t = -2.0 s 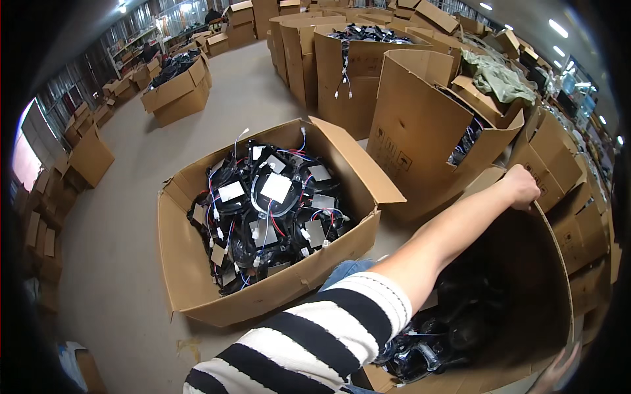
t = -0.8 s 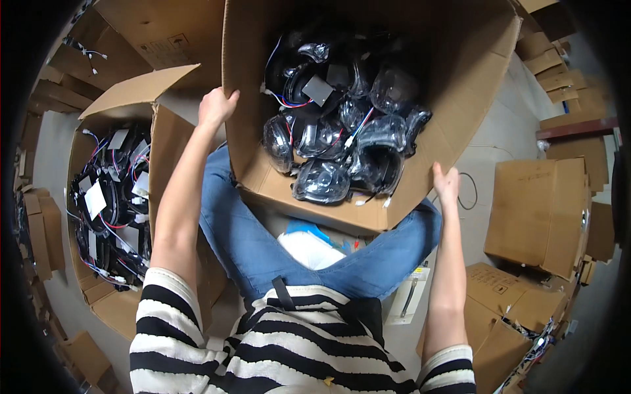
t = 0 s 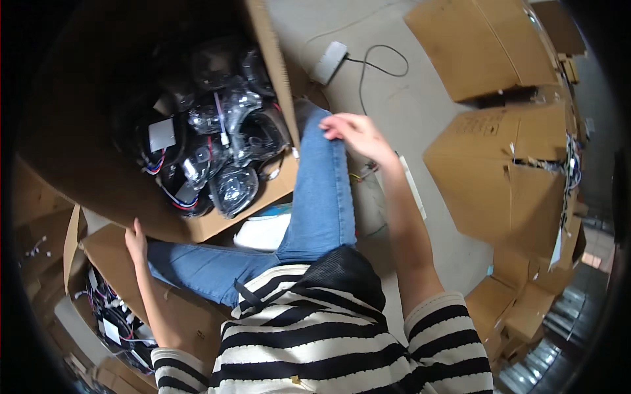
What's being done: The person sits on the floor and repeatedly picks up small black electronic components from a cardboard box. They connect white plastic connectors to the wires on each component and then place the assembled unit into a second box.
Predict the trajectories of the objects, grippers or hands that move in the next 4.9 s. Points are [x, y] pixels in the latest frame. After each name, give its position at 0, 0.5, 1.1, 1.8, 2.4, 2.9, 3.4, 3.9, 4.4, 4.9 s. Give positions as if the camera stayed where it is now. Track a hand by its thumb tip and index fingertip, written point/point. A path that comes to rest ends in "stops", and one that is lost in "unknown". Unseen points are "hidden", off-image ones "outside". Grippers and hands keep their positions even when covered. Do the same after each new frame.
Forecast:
large open cardboard box: [168, 118] [157, 125] [143, 141] [147, 144] [146, 142] [186, 104] stops
yellow-green test cable with white connector: [363, 174] [363, 174] [363, 174] [360, 179] [386, 143] [388, 186] [404, 189] [483, 139] [488, 243] [486, 240]
left hand: [135, 218]/[135, 219] [118, 232]/[119, 232] [112, 237]/[114, 238] [109, 240]/[112, 240] [113, 236]/[115, 238] [340, 186]/[320, 168] [342, 221]/[349, 211] [345, 246]/[356, 236] [367, 225]/[370, 211] [412, 225]/[418, 200]
right hand: [334, 123]/[326, 124] [360, 197]/[357, 199] [328, 204]/[327, 195] [338, 210]/[336, 210] [346, 205]/[340, 204] [333, 227]/[336, 211] [349, 262]/[345, 244] [367, 173]/[358, 172] [494, 226]/[485, 215] [511, 232]/[498, 209]

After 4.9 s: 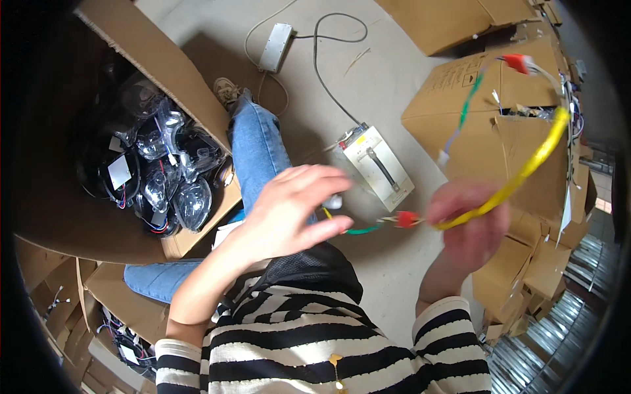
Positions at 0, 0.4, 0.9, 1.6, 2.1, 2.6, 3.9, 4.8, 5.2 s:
yellow-green test cable with white connector: [463, 219] [387, 186] [396, 140] [218, 250] [200, 279] [217, 261] [210, 267] [217, 255] [205, 270]
black lamp unit with wires: hidden [158, 218] [158, 218] [158, 218] [158, 218] [162, 210] [143, 243] [165, 279] [145, 250]
left hand: [342, 220]/[346, 186] [328, 225]/[330, 214] [332, 193]/[329, 163] [239, 275]/[240, 264] [220, 271]/[221, 259] [167, 217]/[173, 217] [131, 237]/[138, 221] [187, 266]/[184, 249] [189, 274]/[172, 252]
right hand: [480, 227]/[457, 189] [465, 116]/[438, 88] [406, 78]/[378, 89] [214, 264]/[196, 241] [205, 280]/[196, 278] [222, 264]/[217, 261] [210, 271]/[208, 267] [221, 257]/[218, 255] [206, 269]/[209, 270]

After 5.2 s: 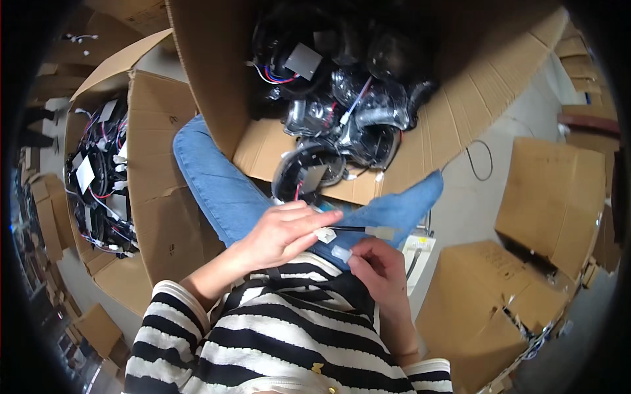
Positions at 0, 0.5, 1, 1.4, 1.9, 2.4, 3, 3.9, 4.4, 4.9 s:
yellow-green test cable with white connector: [347, 256] [356, 265] [343, 257] [339, 247] [340, 245] [361, 267] [339, 269] [385, 242] [360, 246] [354, 230]
black lamp unit with wires: [306, 174] [296, 197] [298, 192] [291, 179] [290, 179] [297, 179] [287, 178] [264, 164] [89, 169] [78, 217]
left hand: [315, 237]/[338, 215] [308, 245]/[334, 222] [305, 230]/[330, 204] [299, 219]/[325, 196] [300, 220]/[318, 198] [287, 230]/[298, 225] [286, 226]/[292, 219] [150, 197]/[150, 179] [75, 164]/[66, 156] [277, 63]/[281, 69]
right hand: [350, 257]/[349, 259] [357, 267]/[358, 267] [345, 257]/[347, 260] [338, 249]/[340, 254] [349, 249]/[352, 252] [364, 270]/[367, 267] [348, 271]/[347, 272] [385, 245]/[388, 250] [362, 248]/[364, 249] [358, 236]/[357, 235]

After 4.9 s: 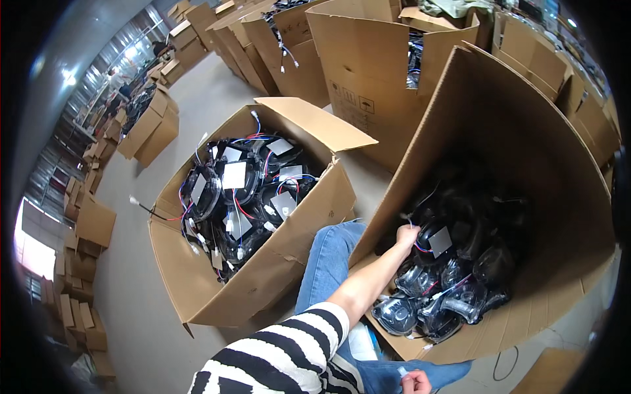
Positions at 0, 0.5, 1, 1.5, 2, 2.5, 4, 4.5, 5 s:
yellow-green test cable with white connector: [404, 373] [404, 370] [400, 374] [394, 373] [385, 377] [375, 381] outside [391, 390] outside
black lamp unit with wires: [434, 239] [415, 268] [384, 302] [369, 319] [374, 321] [370, 323] [396, 350] [392, 347] [407, 335]
left hand: [420, 224]/[419, 230] [461, 252]/[465, 245] [415, 319]/[417, 322] [411, 334]/[407, 339] [414, 345]/[411, 348] [405, 353]/[402, 353] [366, 378]/[362, 381] [368, 379]/[366, 380] [372, 361]/[377, 361]
right hand: [404, 378]/[404, 377] [403, 371]/[405, 374] [400, 377]/[399, 377] [396, 377]/[395, 376] [355, 388]/[353, 388] [380, 384]/[378, 383] outside outside outside

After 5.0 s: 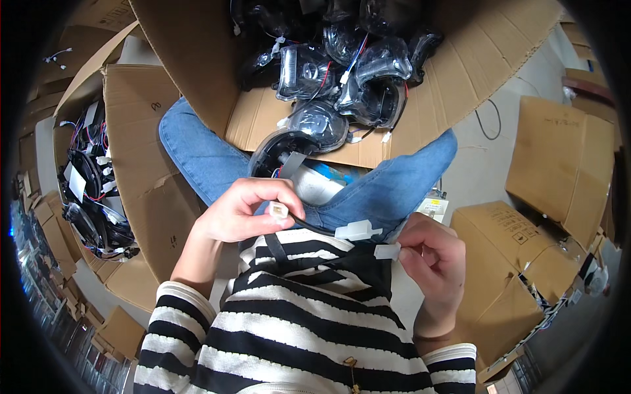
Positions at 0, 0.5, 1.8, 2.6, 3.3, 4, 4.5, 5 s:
yellow-green test cable with white connector: [392, 251] [387, 253] [398, 238] [362, 268] [360, 289] [348, 274] [381, 281] [358, 259]
black lamp unit with wires: [284, 160] [301, 173] [161, 219] [136, 221] [277, 182] [304, 175] [304, 189] [62, 222]
left hand: [291, 224]/[300, 218] [291, 226]/[296, 222] [51, 282]/[49, 263] [99, 335]/[104, 305] [299, 280]/[302, 282] [307, 272]/[302, 278] [300, 297]/[301, 296] unknown
right hand: [397, 251]/[400, 250] [392, 253]/[395, 248] [403, 239]/[403, 238] [373, 267]/[371, 268] [369, 289]/[369, 287] [362, 273]/[367, 272] [385, 277]/[387, 272] [368, 261]/[370, 257]

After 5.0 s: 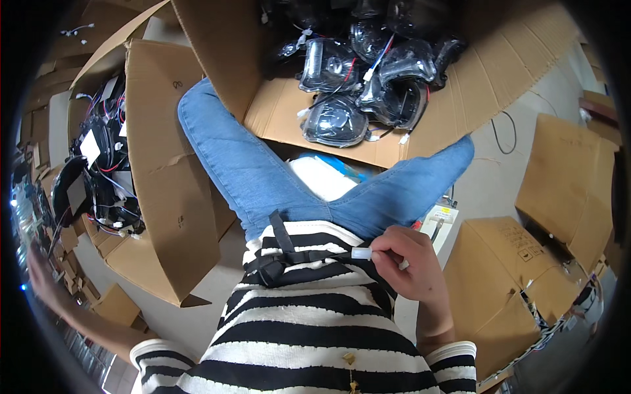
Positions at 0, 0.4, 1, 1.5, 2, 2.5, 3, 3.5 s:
yellow-green test cable with white connector: [367, 254] [374, 251] [379, 232] [380, 238] [370, 231] [367, 228] [393, 223] [380, 237]
black lamp unit with wires: [71, 192] [130, 209] hidden hidden hidden hidden hidden hidden
black lamp unit with clear lens: [335, 121] [337, 115] [300, 105] [293, 102] [295, 105] [303, 102] [341, 142] [337, 158]
left hand: [33, 255]/[30, 242] [360, 154]/[371, 139] [325, 150]/[335, 135] [311, 151]/[313, 129] [319, 155]/[320, 138] [328, 157]/[315, 158] [347, 189]/[354, 185] [346, 235]/[342, 235]
right hand: [377, 257]/[379, 254] [383, 250]/[384, 249] [386, 236]/[388, 232] [389, 240]/[392, 237] [377, 234]/[381, 230] [375, 232]/[377, 229] [401, 226]/[401, 223] [386, 241]/[387, 234]

